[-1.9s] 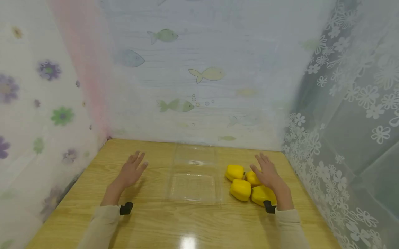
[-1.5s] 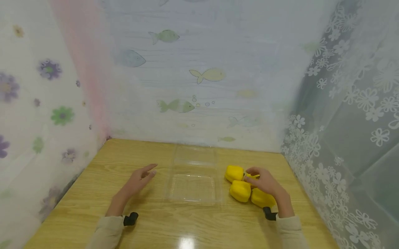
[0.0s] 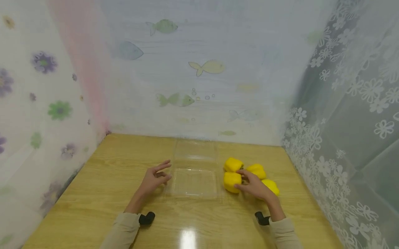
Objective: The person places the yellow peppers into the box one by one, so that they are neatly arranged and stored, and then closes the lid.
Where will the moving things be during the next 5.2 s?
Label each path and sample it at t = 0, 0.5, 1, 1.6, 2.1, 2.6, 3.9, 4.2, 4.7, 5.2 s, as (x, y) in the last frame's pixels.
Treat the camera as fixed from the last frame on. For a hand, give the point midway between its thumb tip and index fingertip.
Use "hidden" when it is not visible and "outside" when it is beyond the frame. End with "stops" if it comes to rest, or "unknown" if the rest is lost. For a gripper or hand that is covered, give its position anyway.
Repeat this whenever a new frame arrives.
yellow bell pepper: (233, 182) (232, 182) (232, 182) (232, 182) (233, 181) (236, 179) (237, 170) (233, 165) (229, 166) (219, 169)
right hand: (233, 177) (232, 178) (232, 179) (232, 179) (233, 178) (236, 176) (238, 167) (235, 164) (230, 166) (221, 168)

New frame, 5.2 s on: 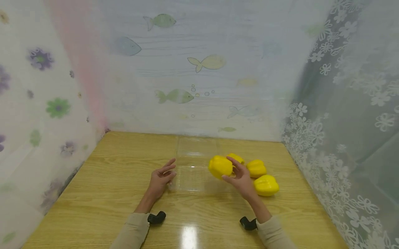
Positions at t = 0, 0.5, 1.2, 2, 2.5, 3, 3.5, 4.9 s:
yellow bell pepper: (221, 167) (211, 169) (203, 169) (195, 169) (189, 170) stops
right hand: (223, 166) (213, 168) (205, 167) (196, 166) (191, 166) stops

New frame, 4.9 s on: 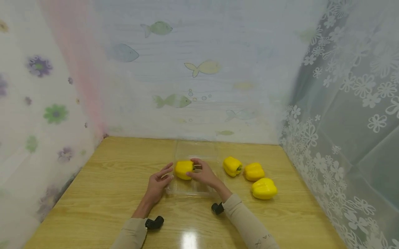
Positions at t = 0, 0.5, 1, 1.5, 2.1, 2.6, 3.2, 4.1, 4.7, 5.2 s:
right hand: (186, 166) (191, 164) (209, 153) (225, 153) (234, 157) (232, 162) (228, 159) stops

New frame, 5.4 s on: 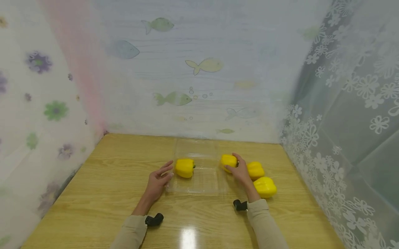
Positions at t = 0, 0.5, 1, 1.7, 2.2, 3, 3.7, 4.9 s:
yellow bell pepper: (229, 163) (229, 162) (230, 159) (227, 153) (223, 156) (215, 162) (210, 164) (206, 166)
right hand: (228, 159) (228, 159) (229, 155) (228, 152) (225, 155) (216, 160) (211, 161) (206, 162)

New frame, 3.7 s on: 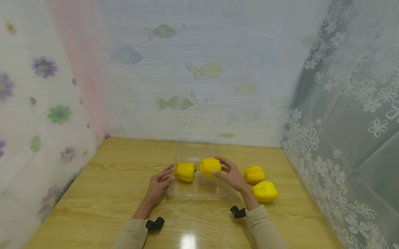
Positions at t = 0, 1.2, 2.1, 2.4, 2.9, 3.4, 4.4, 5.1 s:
right hand: (212, 164) (207, 165) (204, 168) (204, 168) (205, 167) (206, 168) (208, 165) (218, 166)

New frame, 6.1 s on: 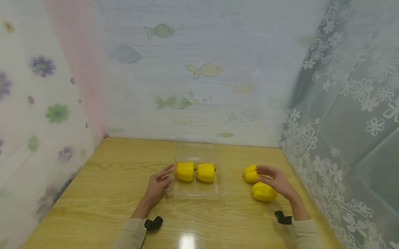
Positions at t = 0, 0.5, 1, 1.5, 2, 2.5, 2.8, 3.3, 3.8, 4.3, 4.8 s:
yellow bell pepper: (264, 192) (267, 192) (264, 191) (262, 194) (260, 194) (258, 192) (256, 189) (254, 185) (251, 184) (250, 184) (248, 186)
right hand: (255, 172) (264, 178) (262, 183) (262, 189) (260, 189) (259, 187) (258, 184) (256, 181) (253, 179) (251, 180) (250, 182)

